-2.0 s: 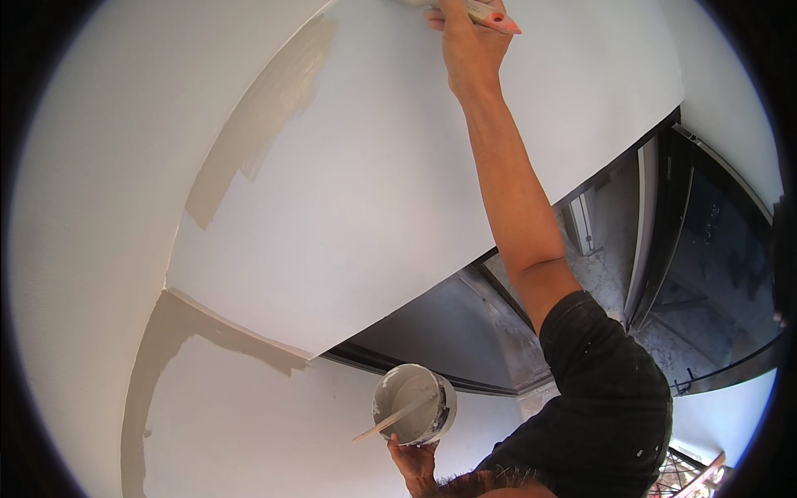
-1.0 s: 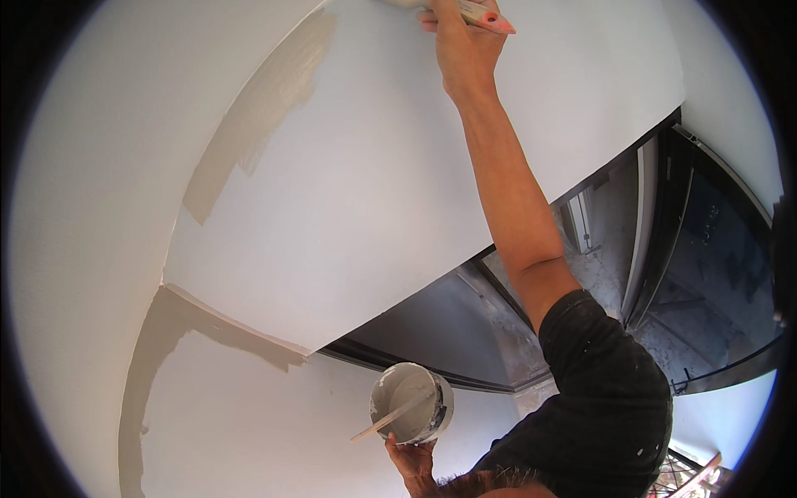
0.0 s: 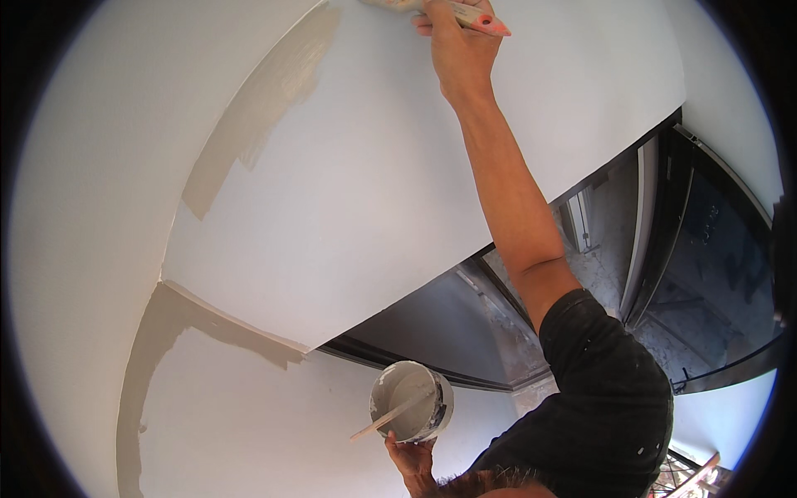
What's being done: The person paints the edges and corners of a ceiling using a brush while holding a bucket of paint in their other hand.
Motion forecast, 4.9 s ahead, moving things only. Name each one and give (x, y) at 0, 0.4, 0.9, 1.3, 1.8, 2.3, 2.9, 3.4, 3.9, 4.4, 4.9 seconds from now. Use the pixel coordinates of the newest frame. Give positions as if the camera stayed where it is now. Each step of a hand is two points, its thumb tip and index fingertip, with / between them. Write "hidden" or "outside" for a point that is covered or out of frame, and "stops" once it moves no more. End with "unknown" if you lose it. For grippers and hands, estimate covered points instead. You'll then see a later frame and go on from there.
paintbrush with red-tipped handle: (441, 9) (437, 11) (428, 16) (421, 18) (412, 22) (406, 25) (401, 30) (394, 36) (358, 63) (359, 81) (315, 79)
small paint bucket with stir stick: (411, 402) (411, 403) (410, 403) (411, 404) (410, 403) (409, 404) (409, 404) (409, 405) (409, 406) (419, 402) (433, 392)
left hand: (390, 433)/(400, 415) (389, 433)/(397, 415) (390, 433)/(401, 415) (391, 433)/(400, 415) (390, 434)/(400, 416) (390, 435)/(400, 417) (388, 435)/(396, 418) (388, 436)/(396, 419) (390, 436)/(398, 418) (398, 431)/(409, 416) (412, 422)/(424, 409)
right hand: (429, 4)/(434, 5) (425, 5)/(430, 6) (418, 11)/(423, 11) (413, 14)/(418, 14) (404, 21)/(411, 19) (399, 25)/(404, 24) (392, 29)/(399, 27) (384, 33)/(390, 32) (349, 60)/(362, 54) (378, 93)/(345, 84) (323, 74)/(283, 84)

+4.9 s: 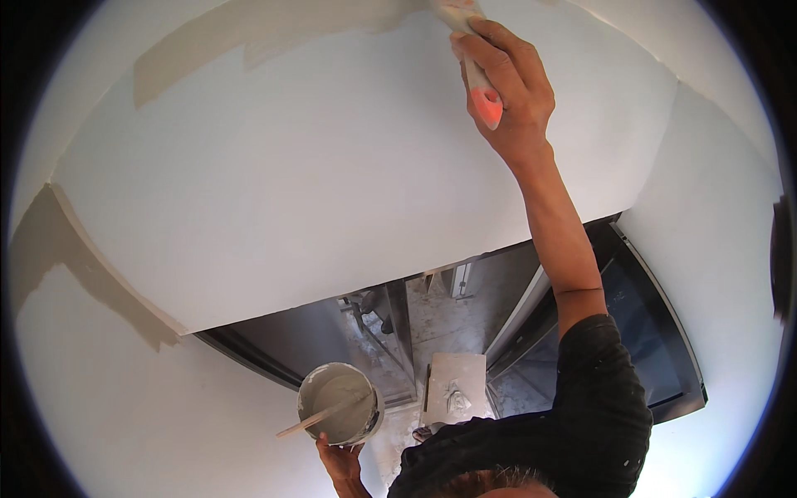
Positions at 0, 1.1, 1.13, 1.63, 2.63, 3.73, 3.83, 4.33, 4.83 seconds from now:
paintbrush with red-tipped handle: (472, 56) (469, 45) (470, 45) (474, 45) (493, 46) (515, 45) (516, 46) (526, 45) (542, 46)
right hand: (467, 56)/(457, 36) (461, 47)/(456, 27) (462, 48)/(455, 27) (468, 51)/(464, 27) (482, 50)/(484, 31) (503, 53)/(507, 33) (505, 53)/(508, 33) (513, 57)/(518, 35) (533, 54)/(538, 38)

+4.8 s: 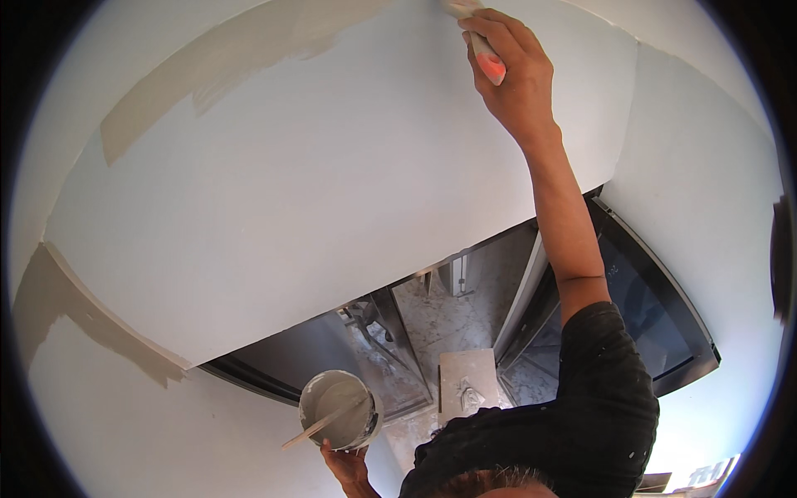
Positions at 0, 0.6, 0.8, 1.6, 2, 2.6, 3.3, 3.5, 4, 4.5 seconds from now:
paintbrush with red-tipped handle: (473, 31) (518, 66) (486, 64) (471, 63) (468, 61) (465, 60) (456, 60) (455, 61) (447, 59) (444, 58)
small paint bucket with stir stick: (341, 411) (336, 411) (328, 419) (326, 425) stops
left hand: (323, 441)/(328, 426) (320, 442)/(320, 427) (316, 451)/(316, 435) (320, 459)/(318, 442) (317, 459)/(315, 445) (318, 461)/(316, 444) (318, 462)/(314, 445) (321, 459)/(319, 443) stops
right hand: (466, 40)/(466, 23) (526, 64)/(528, 64) (499, 67)/(492, 67) (477, 61)/(473, 66) (474, 58)/(471, 62) (469, 56)/(466, 60) (459, 53)/(457, 60) (452, 57)/(458, 59) (446, 57)/(446, 62) (441, 56)/(441, 59)

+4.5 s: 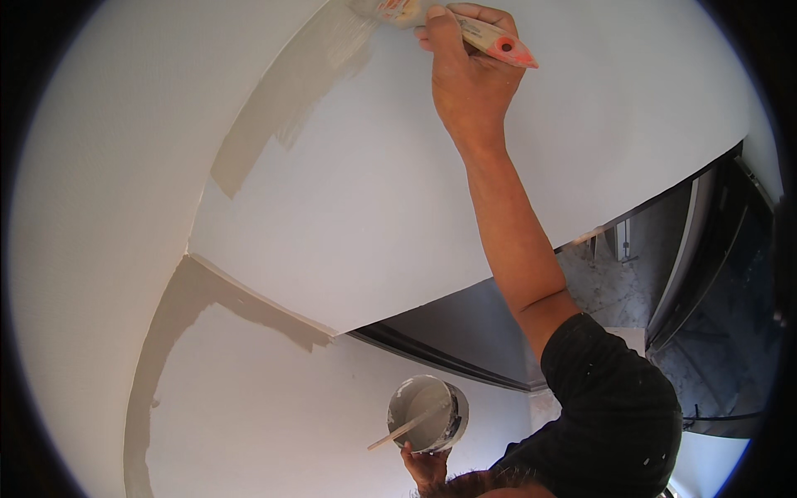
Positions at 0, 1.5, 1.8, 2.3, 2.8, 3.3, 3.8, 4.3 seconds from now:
paintbrush with red-tipped handle: (442, 17) (384, 62) outside (371, 14) outside (370, 82) outside (350, 239)
small paint bucket with stir stick: (427, 415) (429, 415) (429, 413) (436, 403) (444, 399) stops
left hand: (407, 444)/(418, 427) (406, 444)/(417, 426) (405, 443)/(418, 425) (409, 430)/(422, 411) (416, 425)/(431, 408) (421, 424)/(435, 409) (425, 428)/(439, 414) (431, 428)/(435, 414)
right hand: (435, 17)/(441, 19) (366, 57)/(385, 56) outside (356, 29)/(350, 16) outside (377, 87)/(355, 85) outside (349, 241)/(354, 221)

